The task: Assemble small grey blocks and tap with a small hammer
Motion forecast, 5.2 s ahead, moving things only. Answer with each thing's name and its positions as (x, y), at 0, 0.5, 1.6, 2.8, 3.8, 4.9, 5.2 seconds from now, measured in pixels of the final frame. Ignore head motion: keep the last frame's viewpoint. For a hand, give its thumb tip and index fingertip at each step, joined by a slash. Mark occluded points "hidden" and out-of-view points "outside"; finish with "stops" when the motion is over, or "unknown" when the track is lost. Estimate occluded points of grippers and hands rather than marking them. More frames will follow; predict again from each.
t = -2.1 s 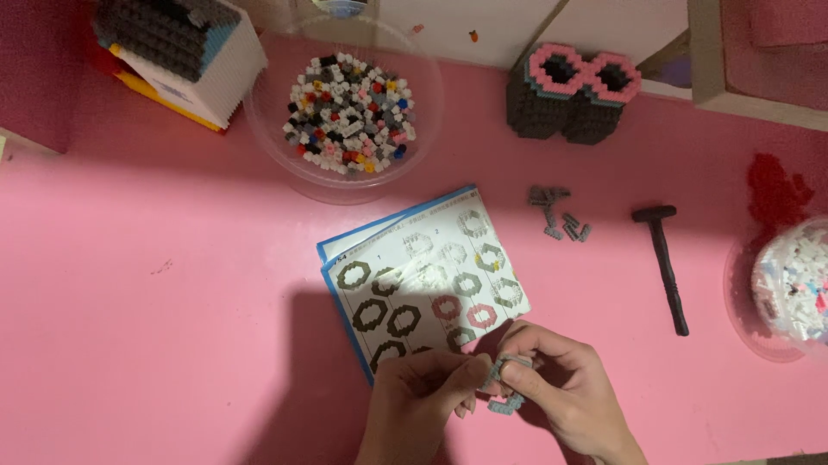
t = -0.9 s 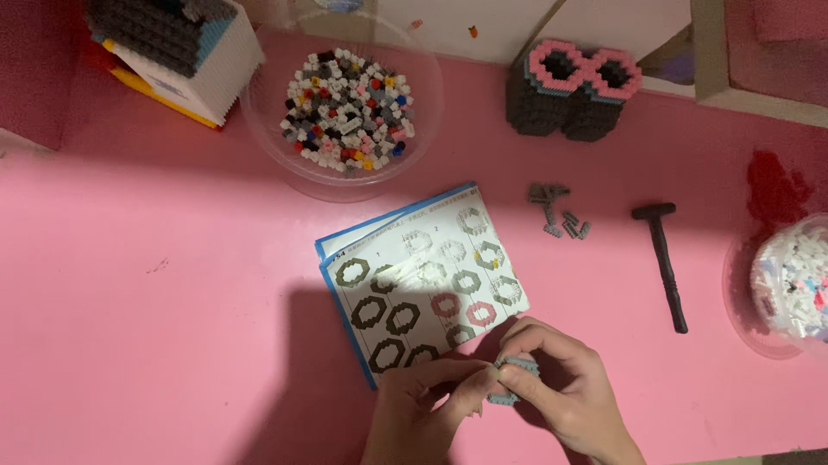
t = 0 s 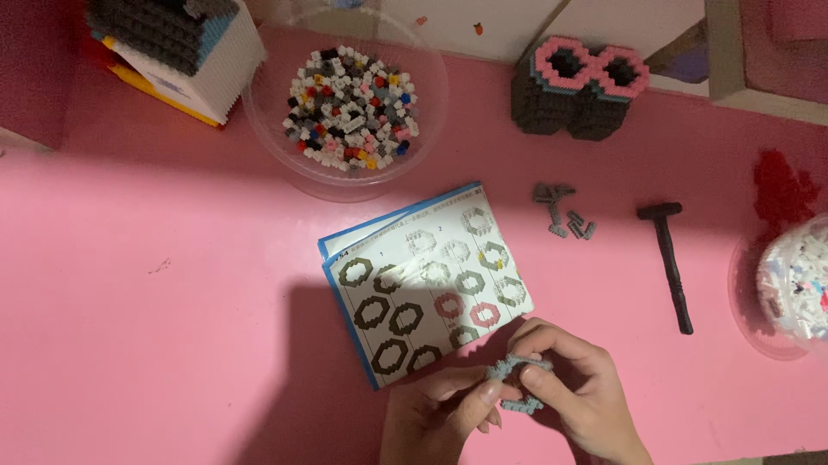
grey block ring: (519, 384) (512, 359) (507, 364) (464, 353) (461, 377) stops
small grey block: (541, 190) (541, 190) (541, 190) (542, 191) (475, 383) (477, 368) (471, 370)
left hand: (496, 385)/(518, 388) (481, 362)/(501, 364) (507, 384)/(500, 370) (450, 359)/(458, 310) (460, 351)/(490, 358) (460, 352)/(492, 350) (464, 349)/(496, 367)
right hand: (523, 366)/(516, 374) (532, 366)/(517, 360) (517, 361)/(514, 368) (542, 182)/(544, 179) (474, 389)/(488, 382) (477, 384)/(479, 357) (480, 378)/(486, 369)

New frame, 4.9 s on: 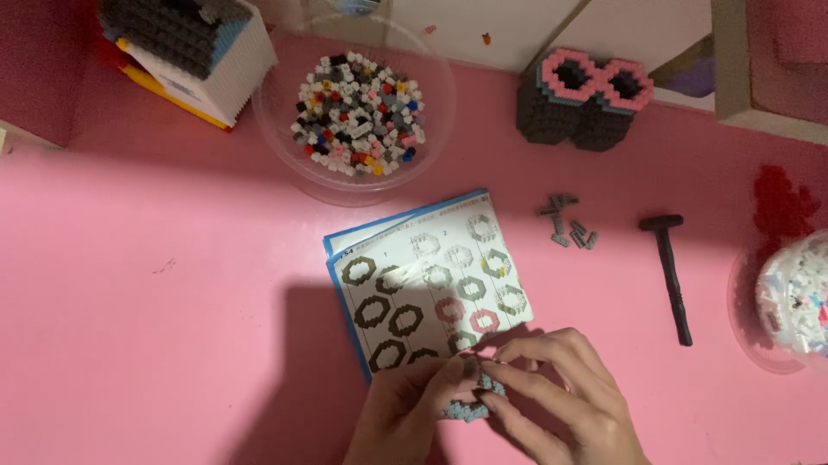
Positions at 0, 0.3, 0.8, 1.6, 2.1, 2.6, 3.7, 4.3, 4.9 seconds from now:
grey block ring: (471, 393) (471, 390) (472, 387) (478, 388) (480, 390) (485, 405) (486, 412) (488, 425) (486, 416)
small grey block: (484, 382) (479, 384) (489, 385) (508, 387) (512, 382) (514, 398) (509, 395) (507, 402) (505, 394)
left hand: (464, 363)/(496, 362) (468, 361)/(500, 379) (464, 356)/(496, 365) (457, 351)/(483, 378) (468, 359)/(498, 364) (482, 369)/(500, 392) (486, 377)/(505, 401) (490, 386)/(505, 411) (489, 385)/(508, 398)
right hand: (482, 396)/(484, 369) (485, 391)/(491, 381) (481, 386)/(484, 378) (479, 382)/(486, 355) (493, 388)/(505, 369) (495, 406)/(504, 382) (499, 404)/(503, 388) (496, 413)/(506, 396) (493, 406)/(508, 390)

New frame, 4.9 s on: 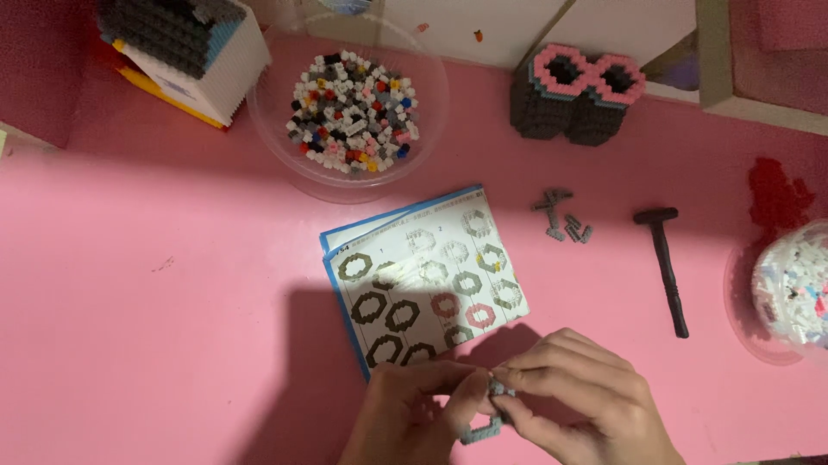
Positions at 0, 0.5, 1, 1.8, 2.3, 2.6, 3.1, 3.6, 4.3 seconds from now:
grey block ring: (481, 411) (467, 401) (504, 385) (510, 377) (512, 379) (515, 378) (517, 401) (499, 423) (488, 434)
small black hammer: (666, 269) (666, 269) (666, 269) (671, 317) (554, 415) (576, 426) (695, 310) (698, 300) (698, 300)
left hand: (484, 380)/(504, 393) (475, 377)/(486, 389) (499, 381)/(497, 359) (515, 396)/(488, 356) (524, 395)/(493, 354) (523, 393)/(492, 354) (523, 385)/(496, 371) (485, 395)/(486, 402) (485, 439)/(479, 394)
right hand: (488, 400)/(502, 384) (487, 397)/(488, 383) (510, 383)/(514, 366) (676, 361)/(682, 368) (562, 463)/(550, 451) (579, 453)/outside (688, 357)/(689, 349) (597, 270)/(610, 257) (562, 213)/(553, 201)

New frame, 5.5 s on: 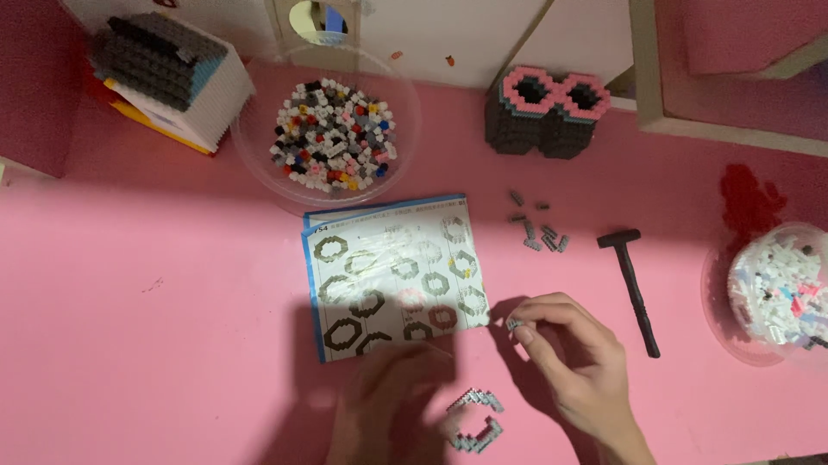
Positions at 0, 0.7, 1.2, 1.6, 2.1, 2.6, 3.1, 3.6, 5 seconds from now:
grey block ring: (474, 420) (477, 393) (453, 353) (475, 316) (498, 326) (498, 322) (503, 336) (494, 354) (485, 353)
small grey block: (514, 325) (527, 321) (544, 347) (556, 354) (554, 337) (572, 330) (568, 344) (527, 346) (510, 343)
left hand: (463, 397)/(447, 363) (493, 415)/(478, 375) (431, 327)/(461, 325) (456, 298)/(482, 318) (451, 289)/(499, 307) (456, 277)/(519, 293) (484, 302)/(532, 311) (517, 336)/(527, 350) (490, 324)/(488, 367)
right hand: (520, 331)/(515, 323) (530, 327)/(529, 321) (544, 355)/(549, 348) (550, 368)/(559, 348) (554, 346)/(538, 320) (565, 341)/(568, 318) (546, 359)/(564, 329) (516, 356)/(523, 326) (517, 360)/(518, 338)

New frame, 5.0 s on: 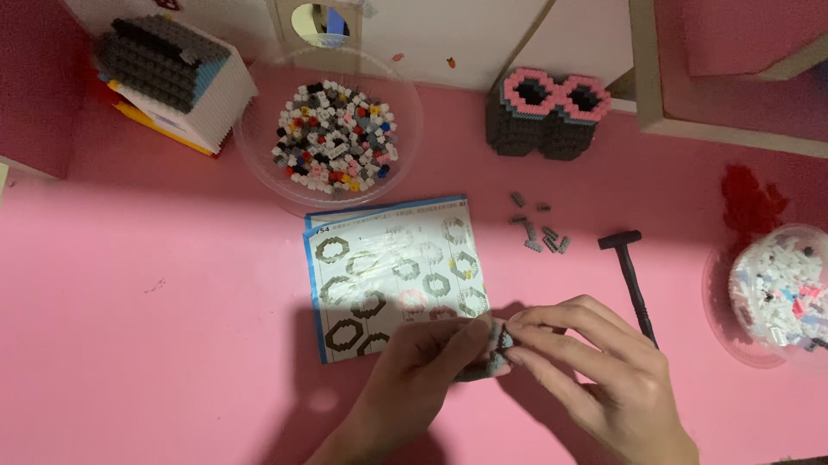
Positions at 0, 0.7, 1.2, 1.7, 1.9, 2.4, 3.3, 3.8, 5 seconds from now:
grey block ring: (481, 351) (483, 356) (485, 354) (486, 352) (486, 351) (483, 348) (495, 327) (490, 333) (488, 329)
left hand: (486, 323)/(484, 365) (484, 324)/(499, 359) (489, 317)/(470, 370) (490, 311)/(476, 368) (491, 314)/(485, 364) (492, 312)/(476, 365) (506, 317)/(519, 325) (509, 308)/(512, 340) (514, 312)/(529, 306)
right hand: (513, 358)/(514, 336) (507, 357)/(512, 341) (509, 358)/(515, 342) (512, 355)/(518, 339) (512, 356)/(520, 339) (512, 358)/(518, 339) (536, 333)/(527, 330) (531, 332)/(522, 337) (530, 328)/(515, 336)

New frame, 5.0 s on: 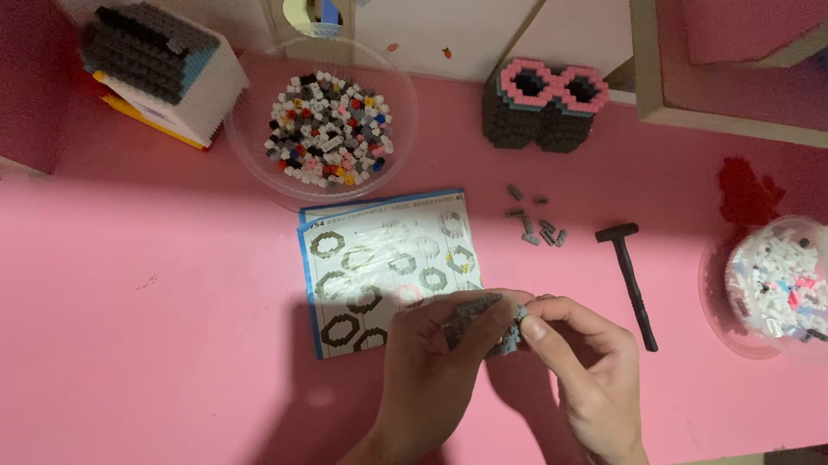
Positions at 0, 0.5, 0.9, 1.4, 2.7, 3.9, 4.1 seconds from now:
grey block ring: (486, 324) (499, 325) (496, 328) (497, 329) (506, 296) (511, 297) (513, 297)
small black hammer: (631, 282) (631, 282) (631, 282) (631, 282) (631, 282) (658, 315) (615, 336)
blue-edged instruction sheet: (392, 273) (392, 273) (392, 273) (392, 273) (358, 305) stops
left hand: (514, 307)/(528, 301) (480, 282)/(515, 302) (495, 295)/(519, 304) (496, 293)/(521, 300) (402, 383)/(387, 348) (509, 318)/(495, 274) (516, 321)/(494, 274)
right hand: (529, 323)/(514, 331) (537, 324)/(529, 327) (528, 322)/(513, 320) (526, 321)/(515, 324) (530, 276)/(525, 260) (661, 361)/(671, 368) (644, 388)/(626, 382)

